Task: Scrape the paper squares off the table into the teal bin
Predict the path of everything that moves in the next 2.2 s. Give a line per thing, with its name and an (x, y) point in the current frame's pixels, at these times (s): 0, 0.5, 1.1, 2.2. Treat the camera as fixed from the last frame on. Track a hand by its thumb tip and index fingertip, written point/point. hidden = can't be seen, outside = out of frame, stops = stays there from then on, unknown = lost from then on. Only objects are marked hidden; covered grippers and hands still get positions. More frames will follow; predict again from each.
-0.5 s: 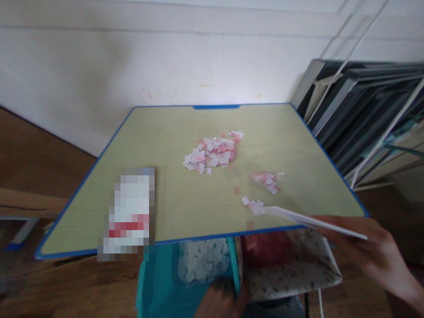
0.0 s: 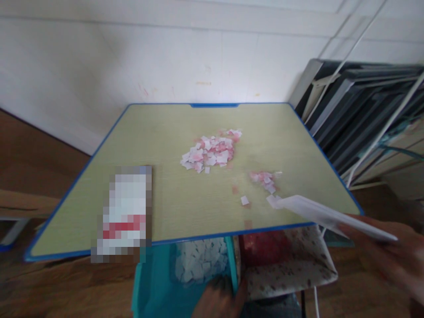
white plastic scraper: (335, 218) (306, 222) (327, 218) (354, 212)
small clump of paper squares: (274, 201) (281, 195) (281, 195) (293, 191)
single white paper square: (244, 201) (244, 201) (267, 207) (285, 205)
right hand: (348, 234)/(334, 223) (311, 230)/(296, 223) (334, 230)/(320, 224) (361, 219)/(356, 218)

